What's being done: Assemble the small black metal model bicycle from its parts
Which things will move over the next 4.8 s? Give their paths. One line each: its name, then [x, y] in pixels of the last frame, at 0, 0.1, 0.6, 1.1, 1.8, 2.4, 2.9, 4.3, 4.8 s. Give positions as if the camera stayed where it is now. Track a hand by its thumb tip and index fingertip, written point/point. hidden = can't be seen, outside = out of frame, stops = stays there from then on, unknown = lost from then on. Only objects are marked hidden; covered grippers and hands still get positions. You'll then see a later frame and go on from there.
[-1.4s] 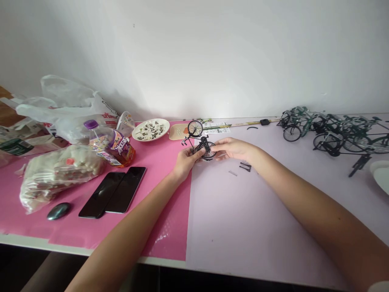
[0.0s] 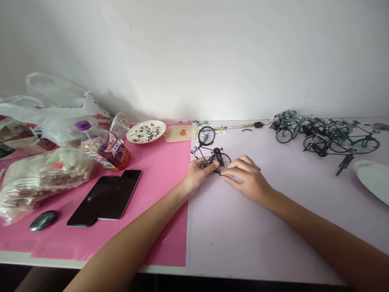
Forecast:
thin silver wire stay: [222, 175] [222, 175] [224, 169] [225, 168] [228, 171] [223, 172] [226, 168] stops
left hand: [221, 163]/[218, 163] [221, 163]/[218, 163] [228, 167]/[225, 167] [229, 175]/[225, 166] [221, 164]/[214, 158] [222, 164]/[214, 158] [224, 167]/[216, 160] [226, 171]/[222, 163] [228, 172]/[224, 163]
right hand: [223, 176]/[222, 177] [223, 176]/[222, 178] [228, 171]/[224, 170] [228, 169]/[226, 169] [228, 171]/[230, 173] [231, 172]/[225, 177] [231, 168]/[230, 169] [230, 167]/[229, 172] [229, 169]/[237, 179]

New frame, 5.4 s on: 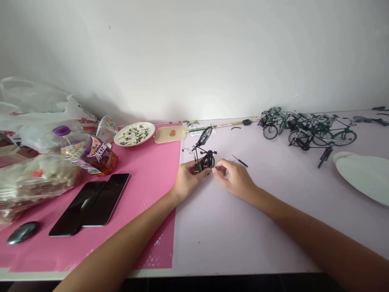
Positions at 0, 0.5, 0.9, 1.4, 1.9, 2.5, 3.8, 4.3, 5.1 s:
left hand: [212, 169]/[210, 161] [213, 169]/[210, 160] [215, 170]/[211, 159] [213, 172]/[210, 157] [211, 171]/[208, 159] [209, 170]/[208, 167] [208, 173]/[210, 175] [210, 173]/[207, 180] [216, 174]/[213, 174]
right hand: [214, 170]/[221, 175] [214, 169]/[224, 178] [215, 170]/[227, 179] [216, 169]/[230, 178] [216, 169]/[227, 176] [215, 169]/[221, 174] [214, 168]/[218, 175] [215, 168]/[221, 174] [216, 166]/[219, 168]

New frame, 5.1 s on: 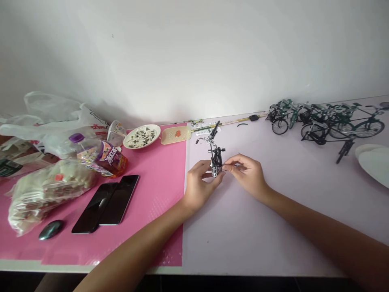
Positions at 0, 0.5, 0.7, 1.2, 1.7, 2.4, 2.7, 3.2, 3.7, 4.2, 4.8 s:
small black model bicycle: [215, 150] [217, 153] [217, 154] [217, 153] [218, 154] [219, 155] [218, 155] [214, 150] [211, 149] [206, 148] [218, 155]
left hand: [223, 174]/[220, 173] [222, 178]/[223, 163] [220, 174]/[221, 162] [218, 171]/[219, 165] [221, 173]/[220, 168] [222, 174]/[221, 168] [221, 173]/[219, 168] [213, 168]/[216, 163] [213, 168]/[217, 159] [214, 160]/[216, 165] [225, 169]/[222, 176]
right hand: [223, 165]/[226, 167] [227, 160]/[229, 165] [225, 163]/[228, 166] [223, 165]/[227, 166] [224, 163]/[227, 166] [225, 163]/[227, 167] [223, 165]/[228, 168] [218, 172]/[218, 165] [220, 165]/[216, 166] [218, 169]/[213, 167] [221, 162]/[222, 165]

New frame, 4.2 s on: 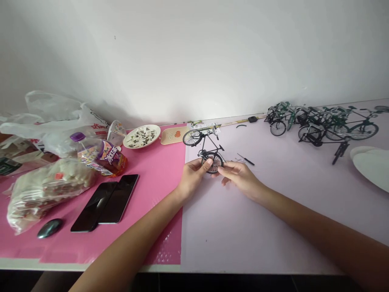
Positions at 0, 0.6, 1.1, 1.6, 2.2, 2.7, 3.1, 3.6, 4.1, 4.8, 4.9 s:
small black model bicycle: [205, 148] [218, 155] [221, 157] [223, 159] [205, 149] [203, 149] stops
thin silver wire stay: hidden hidden hidden hidden hidden hidden [246, 165] [246, 165] [244, 164] [223, 166] [221, 166]
left hand: [213, 160]/[215, 165] [224, 169]/[221, 176] [225, 172]/[221, 176] [225, 172]/[221, 178] [212, 159]/[213, 164] [210, 159]/[212, 163] [208, 158]/[209, 165] [210, 159]/[210, 165] [210, 158]/[209, 166] [214, 161]/[197, 176] [216, 162]/[199, 176]
right hand: [217, 168]/[212, 167] [220, 162]/[221, 165] [219, 165]/[223, 168] [220, 166]/[224, 170] [220, 163]/[221, 165] [228, 155]/[226, 159] [240, 151]/[236, 155] [243, 153]/[242, 161] [242, 160]/[246, 164] [223, 165]/[225, 160] [223, 165]/[225, 160]

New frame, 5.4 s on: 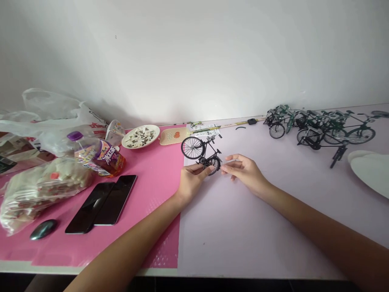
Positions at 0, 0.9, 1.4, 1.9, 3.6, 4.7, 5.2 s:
small black model bicycle: [202, 152] [212, 159] [209, 157] [210, 156] [199, 148] [201, 150] [203, 149]
left hand: [217, 166]/[206, 179] [221, 172]/[218, 167] [223, 173]/[221, 169] [223, 172]/[220, 173] [208, 159]/[199, 167] [209, 161]/[196, 172] [211, 162]/[200, 171]
right hand: [222, 165]/[226, 161] [220, 170]/[223, 162] [220, 169]/[222, 162] [219, 169]/[222, 164] [138, 180]/[138, 187] [125, 201]/[120, 206] [134, 182]/[138, 187]

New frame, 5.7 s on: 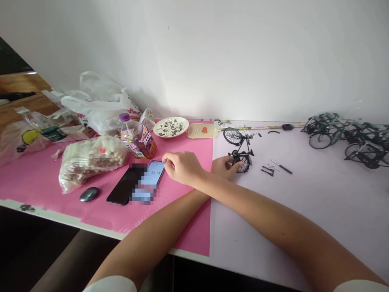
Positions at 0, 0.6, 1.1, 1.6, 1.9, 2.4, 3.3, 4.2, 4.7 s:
small black model bicycle: [240, 148] [235, 146] [233, 145] [232, 145] [230, 143] [225, 142] [203, 127] [228, 147] [232, 147]
black U-shaped kickstand: [267, 170] [267, 170] [267, 170] [266, 168] [264, 166] [274, 153] [307, 142] [262, 164] [262, 166]
left hand: [244, 163]/[229, 170] [241, 159]/[225, 168] [238, 158]/[223, 166] [238, 157]/[223, 167] [238, 156]/[227, 166] [235, 151]/[227, 160] [216, 135]/[212, 141] [238, 151]/[234, 160] [241, 152]/[238, 162]
right hand: [168, 162]/[165, 165] [268, 153]/[255, 156] [268, 165]/[268, 167] [263, 170]/[266, 175] [263, 168]/[265, 172] [274, 155]/[268, 155] [307, 142]/[310, 136] [261, 167]/[258, 168] [256, 169]/[254, 170]

